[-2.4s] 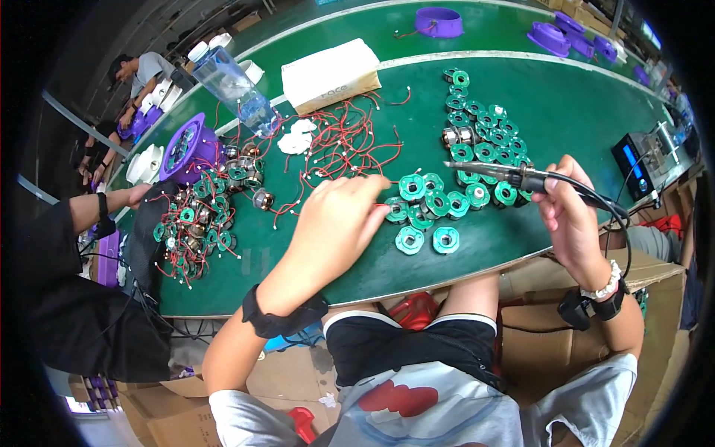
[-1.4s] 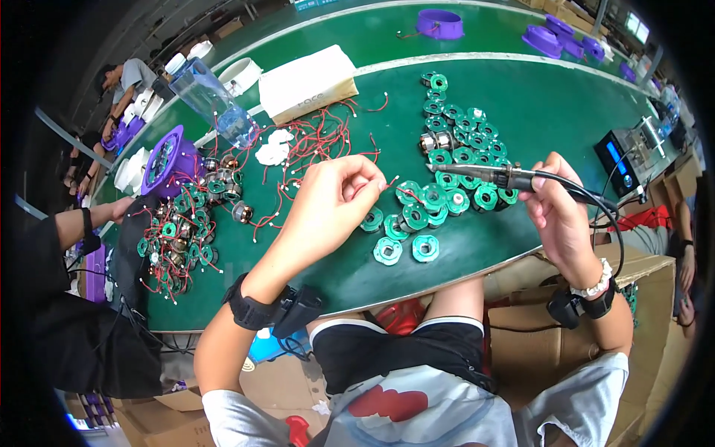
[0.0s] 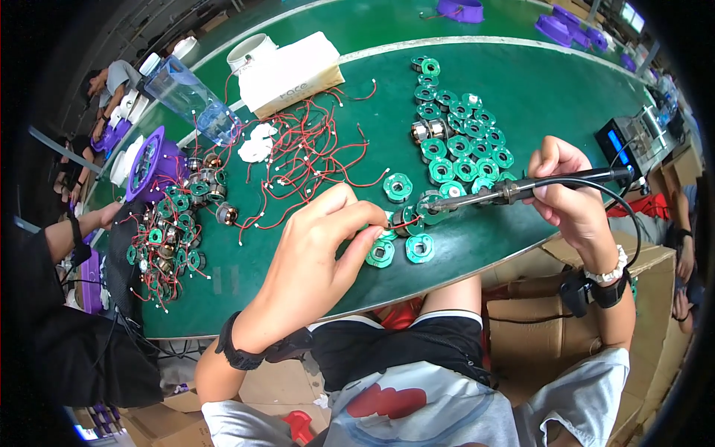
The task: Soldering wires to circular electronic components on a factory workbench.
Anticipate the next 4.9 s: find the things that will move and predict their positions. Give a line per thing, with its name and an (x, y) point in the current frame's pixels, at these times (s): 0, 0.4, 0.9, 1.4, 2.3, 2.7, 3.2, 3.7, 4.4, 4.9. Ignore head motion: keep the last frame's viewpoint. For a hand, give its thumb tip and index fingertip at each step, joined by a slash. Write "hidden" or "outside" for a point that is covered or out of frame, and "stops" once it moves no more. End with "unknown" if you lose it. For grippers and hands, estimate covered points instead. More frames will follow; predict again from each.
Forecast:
black-handled soldering iron: (514, 191) (514, 196) (515, 217) (514, 205) (538, 176) (539, 177) (529, 196) (454, 228) (452, 233) (450, 236)
red wire with white connector: (398, 226) (394, 204) (390, 197) (400, 216) (324, 162) (310, 208) (336, 214) (329, 253) stops
round green-topped metal component: (431, 206) (433, 200) (424, 189) (422, 190) (346, 169) (316, 256) (372, 231) (368, 236) stops
left hand: (374, 232)/(377, 224) (375, 207)/(371, 207) (371, 198)/(367, 200) (376, 225)/(379, 219) (319, 145)/(317, 154) (318, 222)/(312, 223) (339, 222)/(340, 225) (314, 255)/(313, 257) (308, 261)/(304, 259) (307, 258)/(304, 259)
right hand: (537, 186)/(549, 175) (540, 190)/(554, 181) (542, 216)/(558, 216) (542, 204)/(557, 198) (564, 177)/(573, 176) (569, 175)/(575, 177) (556, 191)/(563, 188) (476, 223)/(489, 208) (467, 230)/(482, 215) (466, 233)/(483, 216)

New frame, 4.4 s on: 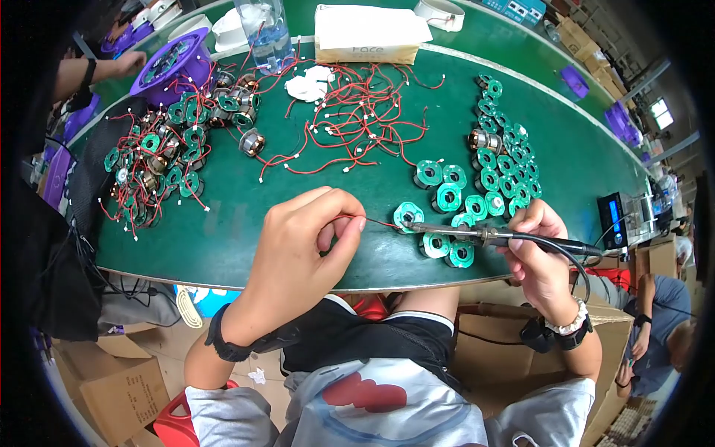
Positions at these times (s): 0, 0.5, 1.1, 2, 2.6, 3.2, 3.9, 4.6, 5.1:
black-handled soldering iron: (496, 237) (493, 240) (487, 240) (543, 206) (547, 183) (546, 190) (521, 209) (494, 219) (517, 207)
red wire with white connector: (373, 220) (373, 220) (374, 220) (270, 163) hidden hidden hidden hidden hidden
round green-topped metal component: (408, 217) (408, 217) (408, 217) (248, 141) hidden hidden hidden hidden hidden
round green-topped metal component: (251, 142) (251, 142) (251, 142) (251, 143) (251, 144) (286, 135) (380, 195) (392, 204) (402, 209)
left hand: (354, 222)/(351, 218) (352, 219)/(349, 218) (352, 220)/(352, 216) (271, 180)/(270, 148) (231, 153)/(245, 129) (273, 115)/(267, 110) (375, 173)/(377, 167) (371, 196)/(380, 193) (389, 193)/(405, 180)
right hand: (511, 238)/(526, 229) (510, 240)/(526, 231) (508, 245)/(526, 235) (566, 212)/(576, 211) (571, 193)/(576, 198) (568, 197)/(574, 206) (546, 213)/(554, 216) (521, 220)/(532, 223) (541, 210)/(551, 214)

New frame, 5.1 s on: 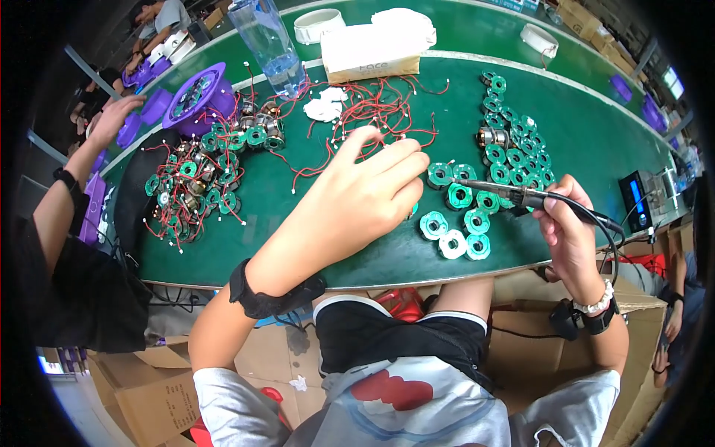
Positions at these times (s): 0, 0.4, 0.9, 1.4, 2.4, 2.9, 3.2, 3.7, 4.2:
black-handled soldering iron: (525, 197) (548, 178) (557, 176) (535, 183) (481, 214) stops
round green-topped metal component: (412, 208) (402, 203) (408, 190) (411, 202) stops
red wire with white connector: hidden (403, 174) (430, 171) (418, 171) (397, 176) (400, 177) stops
left hand: (400, 196)/(413, 182) (394, 221)/(385, 192) (403, 204)/(410, 183) (399, 188)/(400, 181) (383, 190)/(388, 188) stops
right hand: (549, 197)/(559, 199) (573, 183)/(580, 191) (579, 181)/(586, 192) (559, 186)/(567, 194) (504, 217)/(515, 214) unknown

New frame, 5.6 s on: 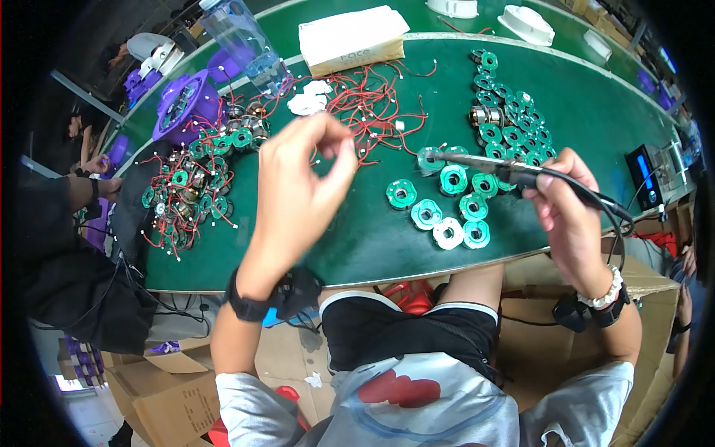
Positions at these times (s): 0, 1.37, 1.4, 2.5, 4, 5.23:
black-handled soldering iron: (516, 173) (568, 133) (569, 134) (569, 127) stops
round metal component with red wire: hidden (216, 158) (213, 158) (224, 135) hidden (202, 180)
left hand: (347, 144)/(342, 137) (274, 174)/(278, 147) (268, 173)/(271, 143) (263, 66)/(257, 64) (301, 117)/(299, 85) (253, 201)/(245, 191)
right hand: (540, 174)/(550, 178) (592, 141)/(591, 139) (592, 141)/(594, 146) (589, 135)/(596, 151) (589, 132)/(595, 143) (593, 134)/(588, 131)

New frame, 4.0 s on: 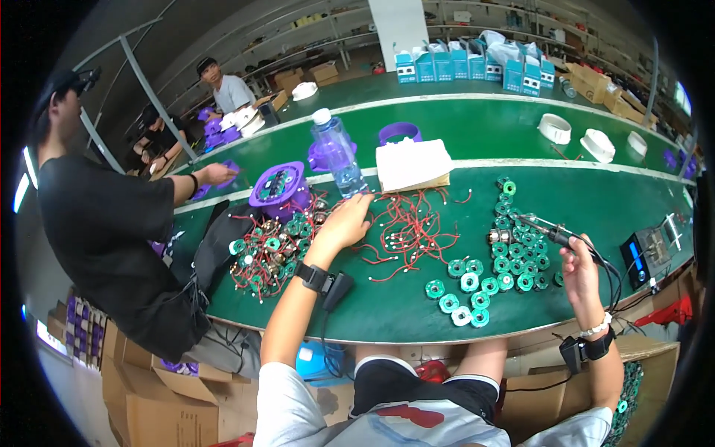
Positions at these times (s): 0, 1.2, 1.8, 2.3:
left hand: (369, 224)/(370, 199) (324, 278)/(320, 269) (318, 275)/(316, 272) (325, 257)/(322, 250)

